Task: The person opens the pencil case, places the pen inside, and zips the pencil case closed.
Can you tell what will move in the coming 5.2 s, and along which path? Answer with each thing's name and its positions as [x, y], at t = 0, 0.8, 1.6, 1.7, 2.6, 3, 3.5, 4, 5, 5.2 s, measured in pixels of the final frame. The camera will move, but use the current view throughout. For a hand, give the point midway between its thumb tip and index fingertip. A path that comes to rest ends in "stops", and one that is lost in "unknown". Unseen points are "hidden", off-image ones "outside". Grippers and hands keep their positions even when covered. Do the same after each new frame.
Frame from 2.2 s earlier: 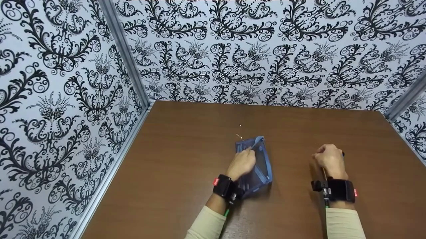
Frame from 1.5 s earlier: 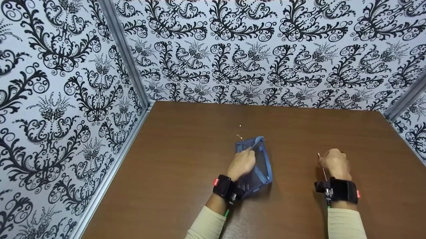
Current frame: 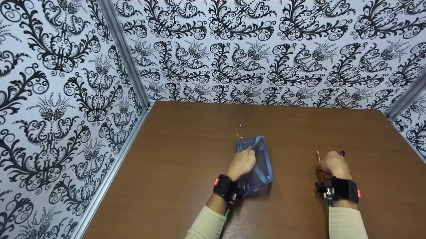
red pencil: [321, 166] [317, 168] [314, 165] [314, 164] [311, 155] [311, 152] [309, 149] [307, 147] [295, 147] [291, 147]
right hand: [322, 173] [318, 164] [317, 161] [317, 159] [316, 149] [315, 146] [315, 144] [313, 142] [300, 142] [296, 142]

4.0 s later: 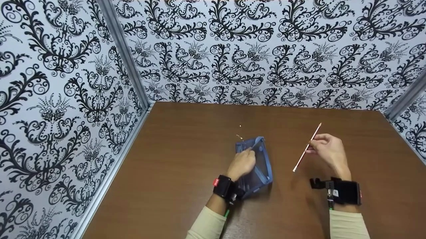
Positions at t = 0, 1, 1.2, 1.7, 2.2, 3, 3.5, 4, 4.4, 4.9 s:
red pencil: [307, 147] [294, 148] [291, 148] [286, 149] [279, 150] [270, 156] [266, 159] [262, 162] [260, 163] [258, 163]
right hand: [313, 142] [299, 143] [296, 143] [290, 144] [284, 146] [275, 150] [272, 151] [268, 154] [266, 155] [264, 157]

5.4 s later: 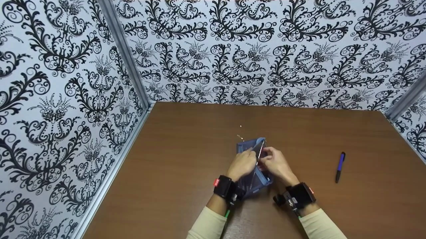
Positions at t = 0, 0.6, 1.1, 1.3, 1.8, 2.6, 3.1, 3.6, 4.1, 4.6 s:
left hand: [254, 160] [255, 157] [255, 152] [255, 152] [255, 151] [255, 153] [255, 154] [255, 158] [254, 152] [255, 152]
right hand: [263, 157] [258, 160] [256, 161] [257, 161] [266, 156] [282, 147] [295, 142] [307, 140] [317, 141] [324, 142]

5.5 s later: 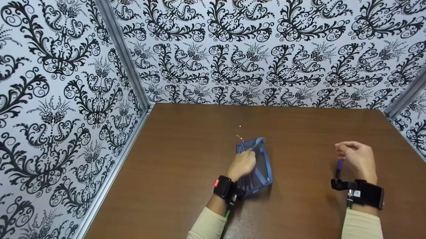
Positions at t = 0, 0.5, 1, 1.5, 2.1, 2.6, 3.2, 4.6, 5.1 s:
blue and black pen: [339, 167] [339, 167] [339, 167] [340, 166] [337, 164] [330, 162] [321, 161] [310, 157] [307, 152]
right hand: [338, 147] [340, 152] [346, 160] [341, 165] [334, 166] [332, 164] [323, 162] [314, 156] [309, 152]

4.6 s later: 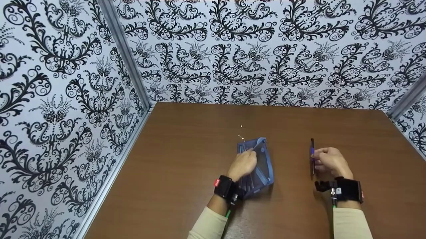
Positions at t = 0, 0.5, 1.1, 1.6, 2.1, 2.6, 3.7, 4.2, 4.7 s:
blue and black pen: [312, 158] [310, 153] [305, 151] [297, 148] [288, 147] [280, 147] [269, 153] [264, 156] [262, 157]
right hand: [316, 157] [311, 153] [304, 151] [298, 148] [290, 147] [282, 149] [272, 154] [267, 157] [264, 159]

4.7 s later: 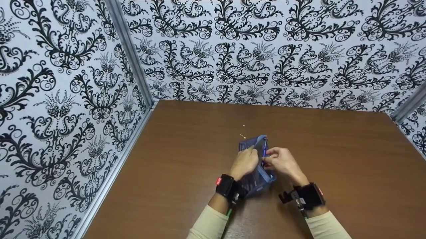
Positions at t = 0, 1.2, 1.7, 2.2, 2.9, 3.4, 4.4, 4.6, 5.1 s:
blue mesh pencil case: [258, 169] [258, 163] [259, 160] [259, 152] [268, 159] [273, 160] stops
left hand: [256, 148] [250, 143] [250, 148] [249, 141] [240, 141] [246, 146] [250, 152] stops
right hand: [266, 159] [269, 164] [270, 168] [280, 166] [299, 165] [309, 163] [276, 151] [261, 148] [250, 142]

